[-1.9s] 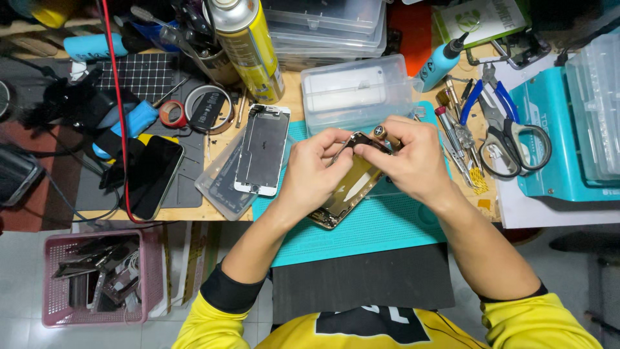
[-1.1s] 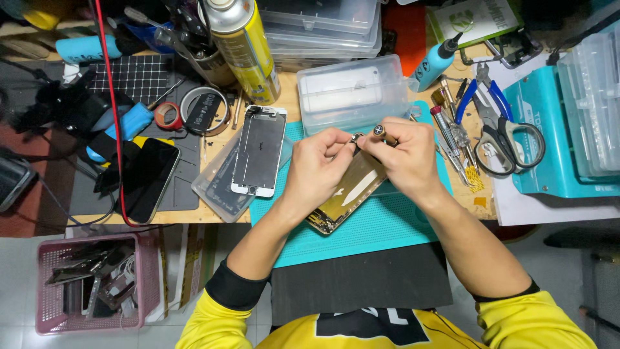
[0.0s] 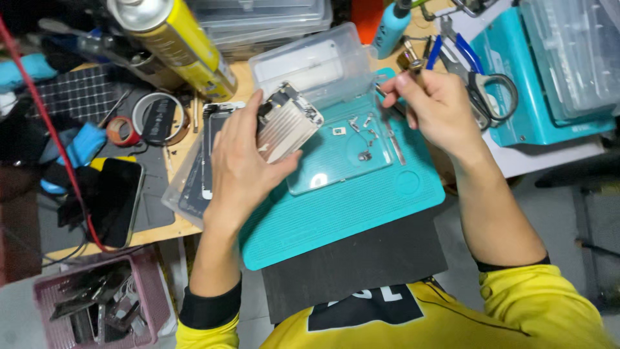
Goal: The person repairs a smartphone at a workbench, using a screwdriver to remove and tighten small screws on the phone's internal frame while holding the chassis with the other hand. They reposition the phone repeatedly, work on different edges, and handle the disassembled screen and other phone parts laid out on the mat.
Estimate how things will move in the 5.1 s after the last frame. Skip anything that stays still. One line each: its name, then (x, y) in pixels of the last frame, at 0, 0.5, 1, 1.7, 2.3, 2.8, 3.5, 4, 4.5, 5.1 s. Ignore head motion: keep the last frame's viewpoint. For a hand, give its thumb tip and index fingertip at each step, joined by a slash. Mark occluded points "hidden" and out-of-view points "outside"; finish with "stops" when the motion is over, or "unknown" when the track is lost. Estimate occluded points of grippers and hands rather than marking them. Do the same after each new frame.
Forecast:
open gold phone chassis: (279, 131) (287, 133) (276, 141) (314, 149) (304, 126) (292, 139) (304, 166) (329, 178) (323, 177) (327, 166)
brass precision screwdriver: (415, 70) (389, 114) (425, 87) (399, 117) (384, 120) (395, 131) (381, 139) (377, 114) (369, 114) (367, 112)
small phone camera module: (364, 156) (364, 156) (364, 156) (364, 156) (364, 156) (364, 156) (352, 149) (343, 143) (334, 140) (331, 131)
left hand: (295, 156)/(257, 92) (304, 160)/(266, 95) (297, 165)/(256, 110) (331, 176)/(311, 101) (279, 135)/(242, 100) (260, 134)/(240, 108) (281, 146)/(258, 102) (335, 147)/(336, 138) (329, 143)/(330, 139) (326, 132)/(327, 128)
right hand: (398, 77)/(384, 90) (377, 121)/(387, 124) (423, 71)/(405, 84) (382, 126)/(376, 124) (369, 137)/(371, 139) (387, 143)/(388, 132) (379, 154)/(384, 143) (361, 137)/(354, 129) (352, 134)/(347, 126) (341, 133)/(353, 123)

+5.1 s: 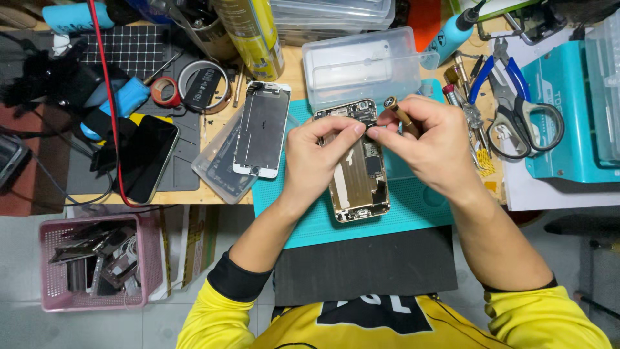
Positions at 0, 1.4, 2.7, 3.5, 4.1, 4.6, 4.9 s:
brass precision screwdriver: (403, 117) (412, 121) (411, 132) (432, 122) (426, 115) (386, 145) (386, 145)
small phone camera module: (369, 127) (373, 111) (381, 123) (377, 102) (372, 103) hidden hidden
left hand: (359, 130)/(359, 126) (366, 132)/(367, 130) (365, 138)/(369, 142) (365, 122)/(367, 122) (361, 126)/(360, 105) (363, 133)/(346, 80) (363, 134)/(350, 84)
right hand: (373, 134)/(387, 125) (390, 128)/(403, 136) (387, 147)/(386, 136) (405, 127)/(404, 107) (407, 113)/(406, 105) (391, 124)/(384, 108) (391, 122)/(382, 107)

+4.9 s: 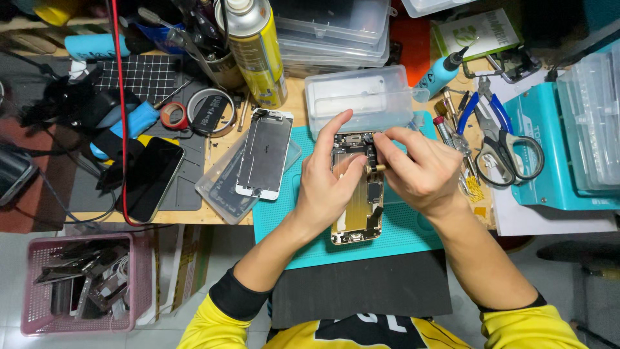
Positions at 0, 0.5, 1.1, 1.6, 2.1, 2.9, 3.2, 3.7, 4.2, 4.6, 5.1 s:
open gold phone chassis: (356, 188) (355, 189) (347, 190) (346, 194) (353, 192) (366, 202) (369, 203) (363, 185) (362, 180) (360, 187) (361, 190)
brass precision screwdriver: (382, 170) (385, 175) (398, 140) (397, 145) (397, 134) (388, 178) (388, 177) (375, 154) (375, 149) (379, 156) (379, 162)
left hand: (360, 159)/(348, 112) (359, 159)/(345, 114) (359, 156)/(351, 147) (357, 157)/(348, 150) (351, 149)/(346, 142) (356, 149)/(361, 137) (359, 148)/(365, 138) (349, 128)/(354, 120) (349, 126)/(354, 116) (348, 133)/(354, 123) (351, 137)/(356, 125)
right hand: (386, 148)/(378, 135) (375, 150)/(374, 136) (374, 153)/(371, 149) (371, 154)/(371, 149) (382, 140)/(373, 143) (384, 165)/(377, 144) (386, 166)/(378, 144) (369, 146)/(368, 127) (365, 142)/(370, 122) (367, 143)/(375, 127) (371, 152)/(372, 133)

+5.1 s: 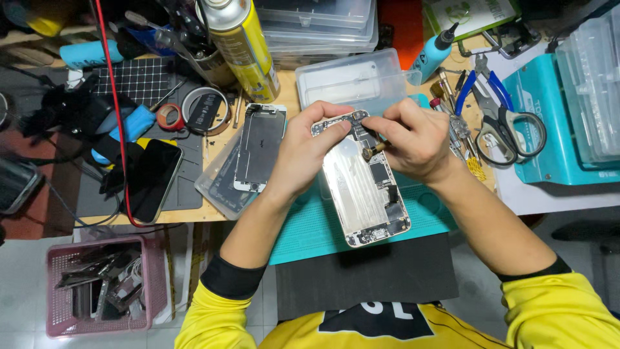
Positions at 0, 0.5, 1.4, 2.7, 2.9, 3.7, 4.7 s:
open gold phone chassis: (361, 179) (365, 177) (367, 177) (366, 180) (367, 180) (367, 175) (375, 174)
brass precision screwdriver: (377, 149) (377, 145) (369, 151) (381, 150) (381, 152) (380, 147) (426, 159)
left hand: (348, 126)/(353, 114) (351, 123)/(354, 112) (349, 124)/(352, 114) (350, 125)/(358, 115) (354, 125)/(360, 114) (351, 120)/(354, 112) (354, 154)/(354, 134)
right hand: (369, 141)/(368, 121) (369, 133)/(373, 116) (374, 138)/(363, 120) (380, 135)/(373, 119) (380, 136)/(370, 120) (377, 128)/(374, 112) (389, 158)/(389, 151)

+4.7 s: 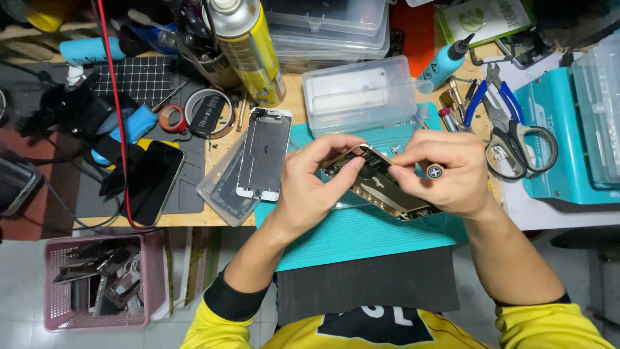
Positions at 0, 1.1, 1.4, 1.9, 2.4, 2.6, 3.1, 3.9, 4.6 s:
open gold phone chassis: (380, 184) (374, 185) (375, 183) (373, 171) (369, 167) stops
brass precision screwdriver: (432, 171) (406, 165) (406, 145) (393, 120) (399, 121) (405, 124) (406, 119) (409, 119) (398, 118)
left hand: (359, 163)/(359, 143) (365, 161)/(362, 153) (365, 153)/(364, 143) (362, 130)/(361, 124) (365, 133)/(359, 125) (368, 134)/(362, 128) (373, 126)/(368, 120) (375, 125)/(368, 122) (367, 125)/(361, 120)
right hand: (394, 167)/(395, 160) (384, 164)/(382, 152) (377, 147)/(382, 145) (370, 130)/(378, 135) (374, 131)/(378, 132) (377, 132)/(382, 135) (382, 126)/(385, 129) (383, 124)/(386, 125) (375, 124)/(379, 126)

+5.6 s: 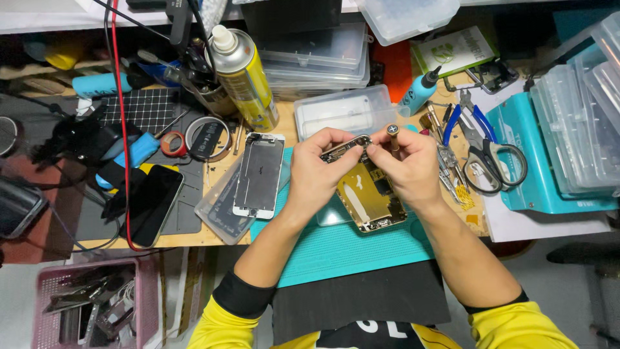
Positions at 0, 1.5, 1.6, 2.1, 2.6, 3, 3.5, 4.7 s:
open gold phone chassis: (364, 186) (362, 189) (356, 189) (341, 182) (299, 186) (302, 188) (314, 190) (334, 176)
brass precision screwdriver: (394, 141) (388, 138) (399, 139) (460, 141) (415, 148) (386, 168) (383, 169) (397, 149)
left hand: (358, 150)/(354, 143) (357, 152)/(353, 146) (348, 150)/(346, 144) (326, 140)/(326, 135) (282, 146)/(282, 139) (286, 146)/(285, 139) (302, 148)/(302, 140) (341, 173)/(340, 158)
right hand: (370, 149)/(370, 144) (367, 149)/(368, 148) (374, 145)/(371, 137) (472, 121)/(438, 145) (400, 147)/(395, 159) (377, 178)/(386, 172) (377, 180)/(384, 176) (366, 160)/(370, 151)

